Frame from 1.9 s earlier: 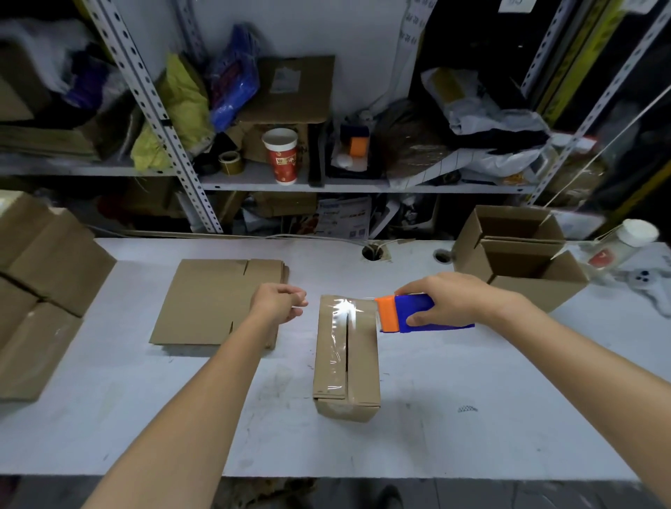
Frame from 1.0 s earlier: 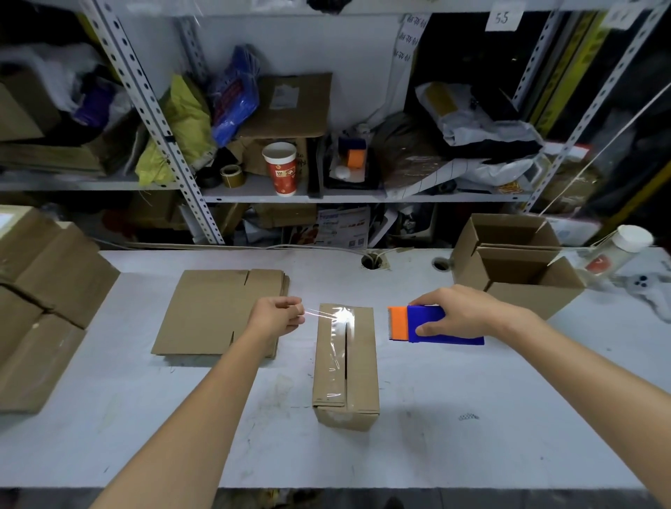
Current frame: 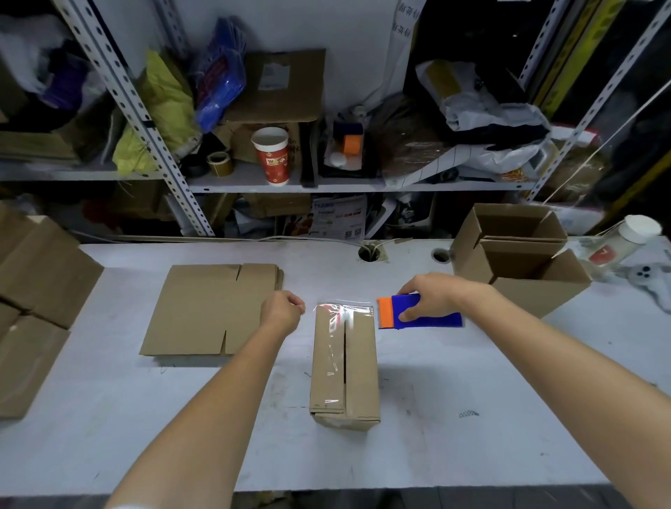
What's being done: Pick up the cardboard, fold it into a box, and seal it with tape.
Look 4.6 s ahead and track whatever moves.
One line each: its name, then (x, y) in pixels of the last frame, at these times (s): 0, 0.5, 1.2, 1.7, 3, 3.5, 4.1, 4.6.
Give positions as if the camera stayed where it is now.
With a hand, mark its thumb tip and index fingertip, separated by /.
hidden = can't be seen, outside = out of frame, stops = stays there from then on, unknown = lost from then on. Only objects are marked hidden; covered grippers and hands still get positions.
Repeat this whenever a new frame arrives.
small taped cardboard box: (345, 364) (340, 364) (339, 367) (353, 370) (336, 346) (334, 327) (342, 324) (342, 310)
blue and orange tape dispenser: (414, 312) (410, 316) (436, 323) (399, 329) (424, 406) stops
left hand: (297, 307)/(304, 309) (332, 313)/(331, 322) (333, 316)/(332, 328) (335, 330)/(336, 334) (317, 310)/(323, 303) (324, 282)/(324, 284) (320, 295)/(324, 303) (330, 282)/(334, 282)
right hand: (400, 317)/(398, 290) (395, 319)/(394, 294) (423, 324)/(420, 301) (392, 328)/(397, 316) (372, 301)/(385, 287) (340, 287)/(359, 262) (345, 302)/(359, 268) (358, 290)/(353, 276)

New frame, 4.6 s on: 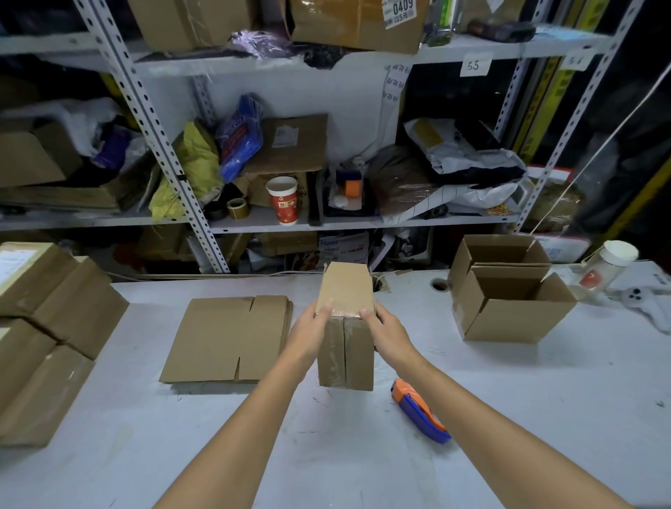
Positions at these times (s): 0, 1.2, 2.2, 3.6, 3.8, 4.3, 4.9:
small taped cardboard box: (346, 326) (350, 331) (351, 325) (351, 296) (344, 313) (365, 328) (343, 385)
left hand: (335, 299)/(339, 301) (337, 306)/(344, 298) (334, 317)/(330, 304) (318, 291)/(298, 289) (315, 302)/(310, 286) (348, 311)/(322, 288) (337, 370)/(327, 350)
right hand: (359, 307)/(355, 296) (379, 313)/(365, 315) (379, 308)/(367, 303) (378, 293)/(385, 283) (384, 296)/(416, 277) (362, 316)/(371, 297) (350, 361)/(354, 346)

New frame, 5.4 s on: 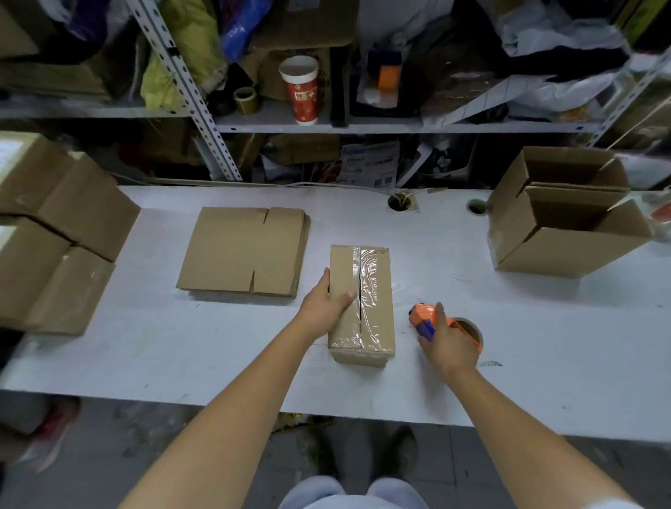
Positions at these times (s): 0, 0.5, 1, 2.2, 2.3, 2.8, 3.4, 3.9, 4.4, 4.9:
small taped cardboard box: (361, 304) (361, 307) (361, 307) (361, 307) (361, 307) (361, 307) (351, 304) (351, 306) (353, 308) (369, 253)
blue and orange tape dispenser: (442, 329) (439, 278) (422, 262) (458, 252) (455, 250) (443, 249) (426, 261) (405, 272) (433, 317) (434, 330)
left hand: (357, 290)/(338, 271) (371, 247)/(350, 213) (391, 242)/(385, 233) (309, 237)/(308, 230) (308, 236)/(310, 229) (313, 248)/(317, 246) (342, 260)/(341, 249) (342, 263)/(341, 251) (340, 264)/(343, 258) (348, 219)/(342, 196)
right hand: (424, 333)/(444, 301) (435, 279)/(443, 245) (405, 270)/(399, 233) (442, 265)/(439, 228) (440, 263)/(438, 227) (427, 261)/(427, 233) (408, 270)/(410, 249) (404, 276)/(412, 271) (427, 322)/(434, 296) (378, 198)/(393, 197)

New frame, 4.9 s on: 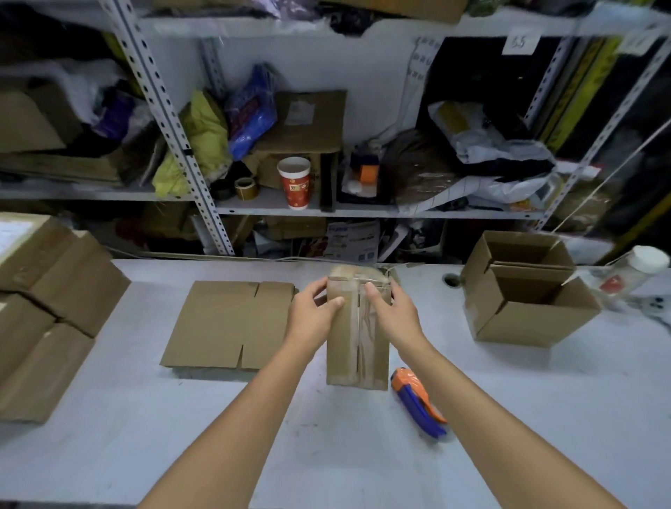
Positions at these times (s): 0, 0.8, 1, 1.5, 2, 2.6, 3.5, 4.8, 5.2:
small taped cardboard box: (359, 329) (341, 305) (341, 305) (352, 301) (344, 304) (332, 337) (356, 298) (450, 339) (515, 354)
left hand: (339, 298)/(333, 277) (330, 289)/(326, 285) (330, 287)/(324, 286) (336, 288)/(341, 283) (334, 293)/(333, 284) (315, 271)/(301, 267) (307, 307)/(301, 293) (427, 328)/(417, 300) (521, 350)/(503, 324)
right hand: (365, 281)/(378, 277) (365, 295)/(361, 280) (380, 290)/(375, 290) (373, 293)/(365, 285) (360, 303)/(356, 292) (359, 325)/(365, 295) (391, 286)/(394, 288) (499, 342)/(509, 326) (586, 364)/(589, 344)

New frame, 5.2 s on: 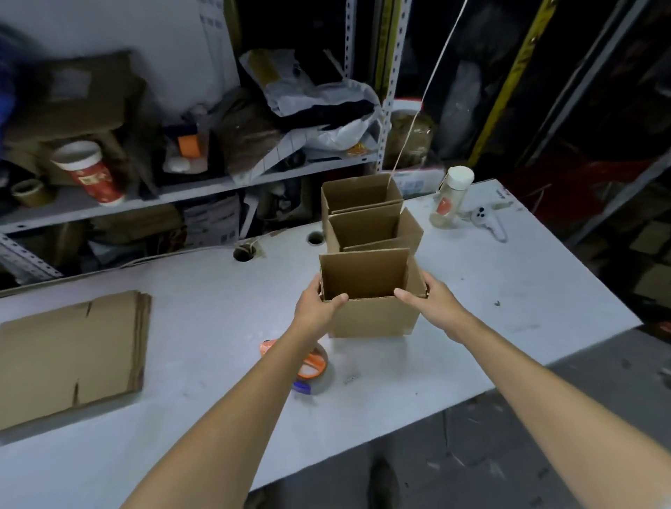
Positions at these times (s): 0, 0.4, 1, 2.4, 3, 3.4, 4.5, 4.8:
small taped cardboard box: (370, 293) (372, 281) (370, 277) (407, 273) stops
foldable brown cardboard box: (65, 357) (65, 357) (65, 357) (65, 357) (75, 357) (79, 354) (106, 363) (149, 363)
left hand: (346, 293)/(333, 272) (375, 278)/(359, 261) (366, 274)/(346, 269) (38, 507)/(44, 501) outside outside (33, 386)/outside (75, 380)/(59, 353)
right hand: (396, 289)/(402, 269) (416, 267)/(418, 248) (430, 257)/(434, 251) (145, 424)/(161, 406) (92, 349)/(131, 328) (63, 352)/(140, 321) (129, 383)/(149, 297) (177, 379)/(177, 332)

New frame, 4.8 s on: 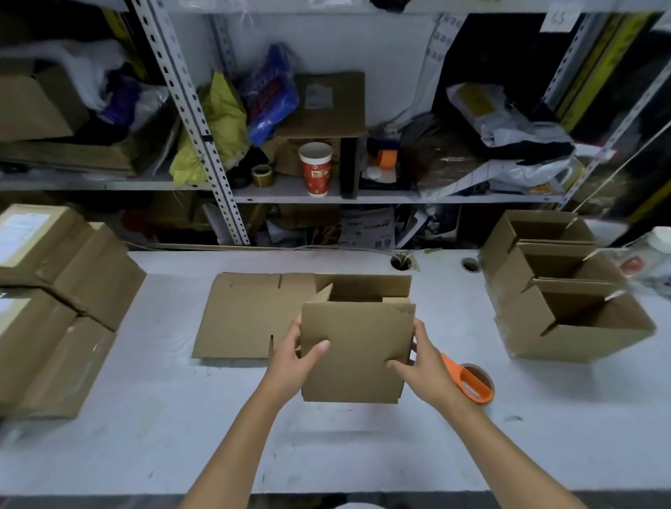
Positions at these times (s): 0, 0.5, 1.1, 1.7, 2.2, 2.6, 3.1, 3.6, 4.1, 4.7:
blue and orange tape dispenser: (468, 380) (468, 380) (468, 380) (468, 380) (468, 380) (468, 380) (468, 380) (468, 380) (461, 378) (471, 295)
foldable brown cardboard box: (356, 340) (375, 358) (382, 372) (384, 374) (380, 375) (380, 378) (381, 378) (383, 378) (385, 377) (406, 373)
left hand: (328, 338)/(311, 310) (342, 358)/(338, 355) (356, 361)/(324, 340) (359, 341)/(337, 335) (354, 351)/(324, 338) (355, 356)/(334, 343) (355, 355)/(330, 342) (351, 361)/(328, 346) (349, 362)/(330, 347) (376, 351)/(359, 336)
right hand: (389, 363)/(399, 321) (407, 349)/(420, 331) (412, 374)/(433, 346) (424, 359)/(440, 339) (423, 350)/(430, 336) (416, 359)/(423, 341) (416, 359)/(423, 340) (420, 355)/(420, 338) (445, 386)/(450, 356) (470, 293)/(469, 268)

